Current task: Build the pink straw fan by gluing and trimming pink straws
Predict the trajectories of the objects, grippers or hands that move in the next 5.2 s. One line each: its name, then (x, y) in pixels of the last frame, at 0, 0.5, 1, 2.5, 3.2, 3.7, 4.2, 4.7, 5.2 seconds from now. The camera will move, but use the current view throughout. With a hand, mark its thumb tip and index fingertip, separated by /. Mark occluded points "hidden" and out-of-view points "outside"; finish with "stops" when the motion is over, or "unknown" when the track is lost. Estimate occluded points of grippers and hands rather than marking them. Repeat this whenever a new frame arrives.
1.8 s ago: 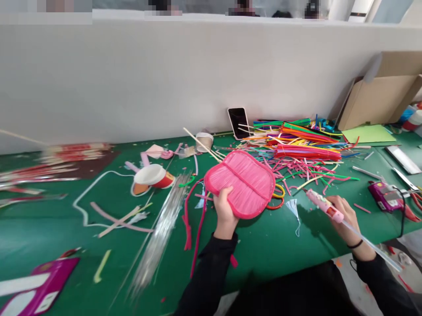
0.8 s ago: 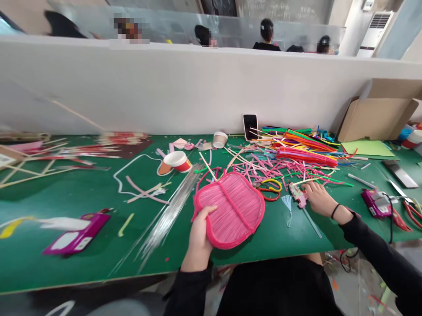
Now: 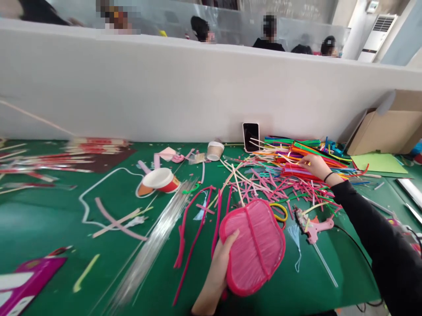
pink woven fan with wooden handle: (254, 246) (261, 242) (261, 242) (261, 242) (256, 227) (255, 218) (256, 220) stops
long pink fuzzy straw: hidden hidden hidden (224, 205) (296, 192) (296, 202) (296, 199) (296, 195) (298, 196)
left hand: (239, 228)/(238, 225) (264, 188)/(250, 169) (283, 172)/(285, 149) unknown
right hand: (299, 164)/(299, 165) (294, 177)/(292, 165) (296, 177)/(293, 168) (251, 207)/(248, 201) (315, 189)/(312, 192) (312, 201)/(314, 202) (311, 198)/(315, 200) (312, 195)/(314, 196) (306, 204)/(300, 196)

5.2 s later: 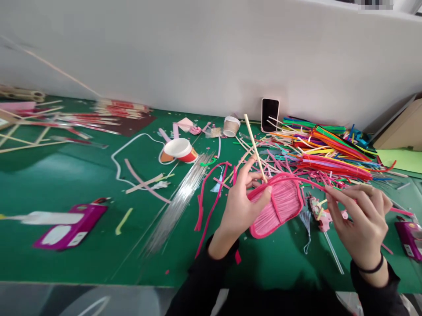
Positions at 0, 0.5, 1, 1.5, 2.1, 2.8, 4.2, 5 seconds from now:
pink woven fan with wooden handle: (276, 205) (275, 206) (277, 207) (278, 208) (275, 210) (274, 211) (271, 212) (270, 212)
long pink fuzzy straw: (323, 188) (313, 183) (310, 183) (307, 184) (299, 189) (297, 187) (295, 189) (294, 191)
left hand: (269, 186)/(255, 157) (267, 183)/(255, 155) (267, 180)/(259, 159) (273, 188)/(261, 160) (273, 187)/(259, 160) (273, 184)/(262, 158) (273, 185)/(269, 163) (271, 185)/(264, 165)
right hand: (330, 197)/(326, 188) (322, 192)/(312, 182) (301, 189)/(294, 187) (302, 186)/(295, 181) (295, 196)/(290, 187) (296, 199)/(288, 189) (296, 201)/(284, 191) (295, 197)/(289, 187)

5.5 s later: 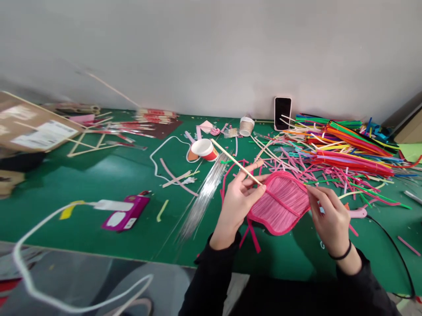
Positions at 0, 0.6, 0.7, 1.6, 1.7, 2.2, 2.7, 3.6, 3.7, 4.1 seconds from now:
pink woven fan with wooden handle: (280, 203) (279, 206) (278, 206) (277, 208) (277, 208) (272, 213) (272, 215) (275, 226) stops
long pink fuzzy straw: (306, 188) (303, 189) (302, 189) (303, 191) (303, 191) (299, 191) (299, 193) (279, 199) (278, 199) (286, 198)
left hand: (269, 184)/(260, 164) (269, 187)/(262, 169) (268, 188)/(261, 169) (267, 190)/(262, 174) (267, 190)/(264, 177) (264, 199)/(266, 179) (260, 202)/(263, 182) (228, 246)/(226, 244) (234, 222)/(233, 220) (260, 204)/(261, 192)
right hand: (310, 196)/(305, 189) (300, 205)/(292, 195) (298, 206)/(291, 196) (299, 208)/(291, 197) (301, 207)/(291, 195) (300, 206)/(287, 195) (298, 206)/(286, 195) (280, 204)/(271, 200) (280, 204)/(272, 200) (294, 209)/(283, 202)

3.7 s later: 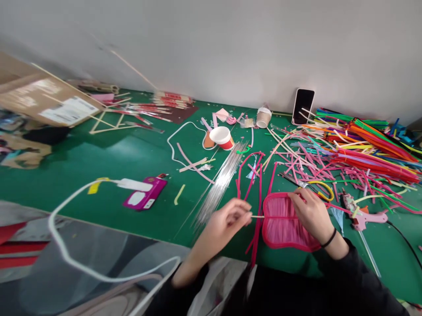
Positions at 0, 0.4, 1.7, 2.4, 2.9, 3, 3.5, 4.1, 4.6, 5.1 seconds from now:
long pink fuzzy straw: (295, 195) (304, 194) stops
left hand: (252, 213)/(250, 211) (278, 198)/(278, 186) (273, 197)/(280, 181) (284, 196)/(286, 182) (283, 197)/(284, 184) (283, 197)/(284, 185) (282, 197)/(284, 186) (285, 193)/(288, 186) (290, 196)/(293, 190) (290, 196)/(289, 188)
right hand: (297, 200)/(288, 195) (312, 207)/(300, 198) (305, 206)/(291, 199) (303, 207)/(291, 198) (308, 206)/(297, 199) (308, 205)/(297, 199) (307, 204)/(297, 197) (306, 203)/(298, 196) (314, 205)/(307, 197) (314, 207)/(305, 199)

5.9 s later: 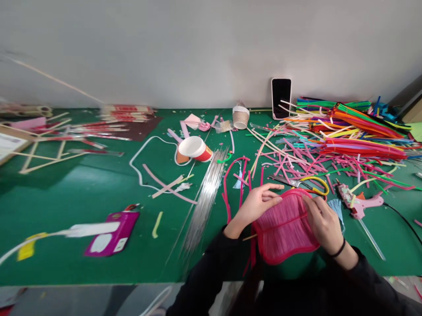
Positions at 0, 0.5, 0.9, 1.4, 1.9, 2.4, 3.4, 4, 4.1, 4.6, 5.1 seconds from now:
pink woven fan with wooden handle: (286, 226) (285, 227) (285, 225) (283, 224) (282, 225) (285, 226) (286, 217) stops
long pink fuzzy straw: (297, 191) (299, 192) (302, 192) (301, 191) (301, 193) (313, 200) (308, 186) (306, 186) stops
left hand: (284, 199)/(282, 188) (292, 195)/(292, 184) (289, 193)/(288, 183) (288, 193)/(288, 183) (295, 192)/(297, 182) (296, 193)/(298, 183) (299, 184)/(298, 171) (299, 184)/(298, 172) (300, 184)/(298, 173) (302, 183)/(302, 177) (303, 185)/(304, 179)
right hand: (311, 206)/(301, 197) (307, 206)/(299, 195) (313, 207)/(308, 203) (309, 206)/(306, 203) (310, 206)/(305, 201) (333, 200)/(328, 191) (317, 193)/(312, 187) (311, 194)/(308, 192) (312, 194)/(308, 192) (309, 190)/(312, 197) (307, 189)/(311, 197)

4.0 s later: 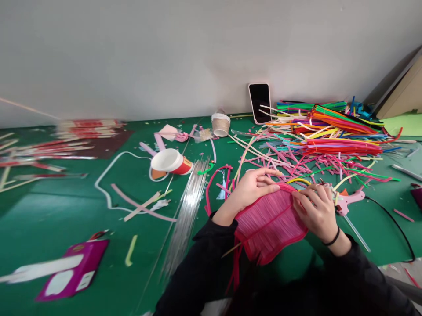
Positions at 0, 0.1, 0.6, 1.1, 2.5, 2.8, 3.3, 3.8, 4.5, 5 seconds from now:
pink woven fan with wooden handle: (271, 223) (271, 223) (272, 223) (272, 226) (280, 173) (286, 174) (254, 169) (272, 200) (286, 182) (293, 168)
long pink fuzzy straw: (290, 189) (290, 189) (290, 190) (290, 191) (288, 121) (296, 117) (261, 87) (287, 119) (289, 107) (297, 95)
left hand: (282, 188)/(281, 176) (283, 188)/(282, 177) (285, 187)/(287, 180) (286, 189)/(288, 182) (250, 132)/(244, 118) (249, 133)/(239, 117) (197, 143)/(156, 123) (227, 174)/(179, 162) (227, 143)/(232, 105) (244, 115)/(248, 84)
right hand: (296, 197)/(293, 196) (297, 196)/(292, 195) (293, 193)/(298, 199) (292, 192)/(296, 199) (322, 181)/(313, 174) (337, 173)/(337, 175) (307, 151)/(315, 145) (276, 140)/(269, 114) (287, 118)/(282, 115) (296, 103)/(290, 102)

